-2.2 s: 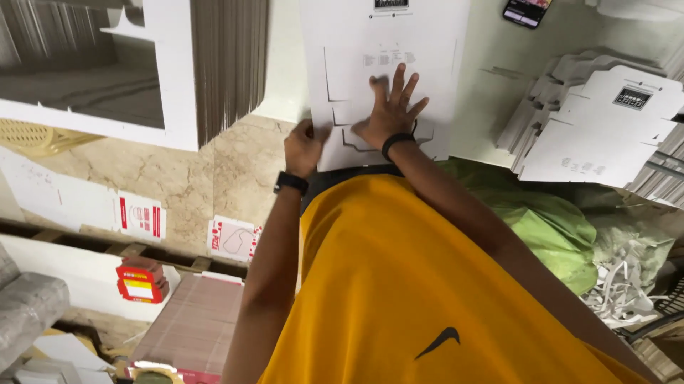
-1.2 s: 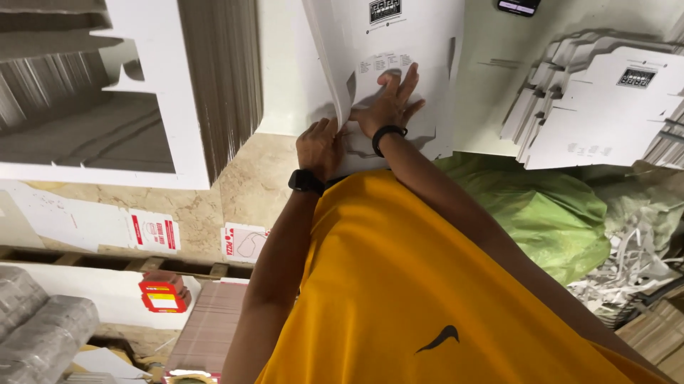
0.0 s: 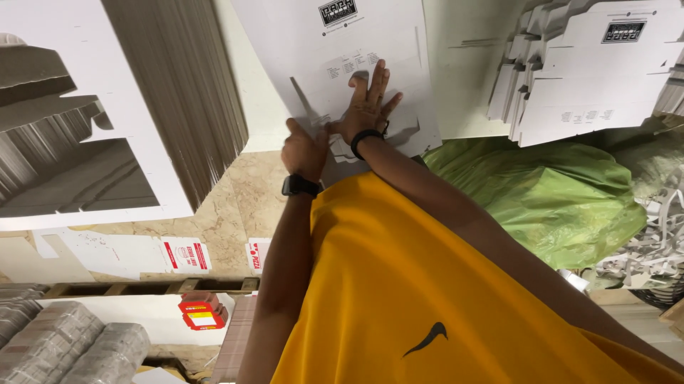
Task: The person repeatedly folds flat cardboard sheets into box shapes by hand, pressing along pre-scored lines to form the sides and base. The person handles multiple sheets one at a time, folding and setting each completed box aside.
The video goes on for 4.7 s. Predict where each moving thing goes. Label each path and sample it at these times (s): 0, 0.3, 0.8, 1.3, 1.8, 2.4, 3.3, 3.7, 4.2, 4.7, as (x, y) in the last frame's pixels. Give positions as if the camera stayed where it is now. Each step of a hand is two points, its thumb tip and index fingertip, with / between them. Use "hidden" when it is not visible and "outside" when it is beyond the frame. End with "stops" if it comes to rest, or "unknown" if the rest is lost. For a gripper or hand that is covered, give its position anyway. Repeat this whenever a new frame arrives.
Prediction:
left hand: (326, 129)/(300, 129) (323, 128)/(294, 126) (318, 132)/(287, 124) (321, 136)/(291, 126) (329, 117)/(299, 126) (321, 116)/(301, 121) (324, 124)/(311, 119) (322, 125)/(295, 118) (318, 125)/(296, 122) (314, 123)/(286, 119)
right hand: (324, 130)/(351, 91) (321, 133)/(351, 91) (324, 127)/(350, 86) (344, 106)/(352, 101) (314, 121)/(332, 130) (341, 129)/(351, 139) (331, 125)/(347, 134) (329, 134)/(347, 138) (328, 131)/(344, 138) (332, 129)/(343, 136)

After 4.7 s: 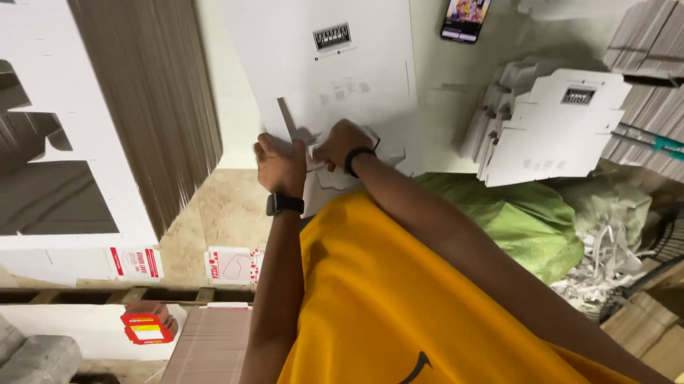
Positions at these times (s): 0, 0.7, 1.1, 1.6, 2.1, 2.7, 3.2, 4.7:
left hand: (297, 140)/(268, 133) (303, 136)/(280, 133) (304, 134)/(281, 136) (308, 138)/(291, 138) (300, 143)/(283, 142) (301, 143)/(284, 144) (301, 144)/(282, 145) (308, 154)/(281, 148)

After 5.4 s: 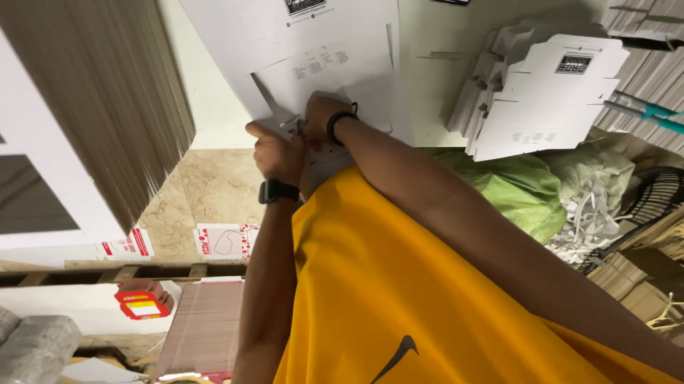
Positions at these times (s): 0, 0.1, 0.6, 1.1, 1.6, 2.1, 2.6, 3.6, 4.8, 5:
white die-cut cardboard sheets: (318, 61) (320, 68) (320, 65) (320, 65) (320, 49) (310, 53) (301, 59) stops
left hand: (293, 142)/(262, 134) (291, 140)/(260, 133) (296, 135)/(274, 143) (290, 130)/(266, 131) (285, 129)/(253, 122) (262, 119)/(237, 111) (351, 98)/(308, 41) (363, 81)/(296, 23) (369, 128)/(319, 56) (368, 128)/(318, 56)
right hand: (307, 141)/(316, 143) (306, 147)/(317, 144) (313, 156)/(331, 158) (308, 155)/(328, 159) (310, 140)/(325, 147) (367, 124)/(389, 119) (361, 117)/(368, 127) (368, 76)/(380, 79) (369, 120)/(376, 120) (370, 121)/(377, 120)

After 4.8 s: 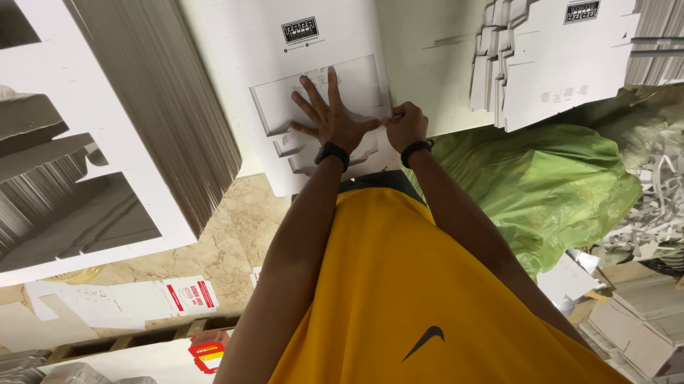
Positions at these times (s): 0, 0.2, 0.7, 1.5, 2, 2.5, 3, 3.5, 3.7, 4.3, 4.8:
left hand: (386, 123)/(327, 69) (385, 122)/(325, 68) (385, 118)/(328, 67) (383, 122)/(325, 67) (370, 145)/(347, 76) (373, 147)/(350, 76) (377, 148)/(353, 77) (379, 128)/(333, 69) (382, 127)/(327, 68) (368, 119)/(332, 68) (366, 120)/(336, 67)
right hand: (386, 118)/(392, 117) (386, 119)/(393, 117) (385, 119)/(394, 116) (387, 122)/(391, 119) (371, 135)/(377, 141) (367, 120)/(369, 132) (376, 126)/(382, 135) (372, 109)/(385, 121) (370, 107)/(384, 123) (367, 112)/(390, 124) (362, 112)/(375, 121)

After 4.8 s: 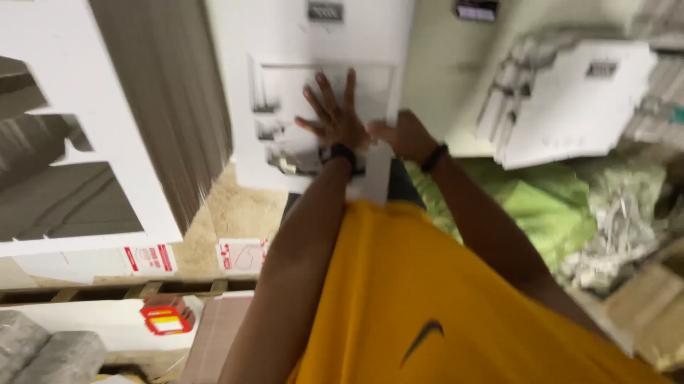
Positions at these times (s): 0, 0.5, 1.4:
left hand: (366, 134)/(346, 77) (358, 128)/(342, 77) (326, 192)/(330, 172)
right hand: (366, 130)/(377, 140) (377, 118)/(374, 127) (391, 151)/(387, 152)

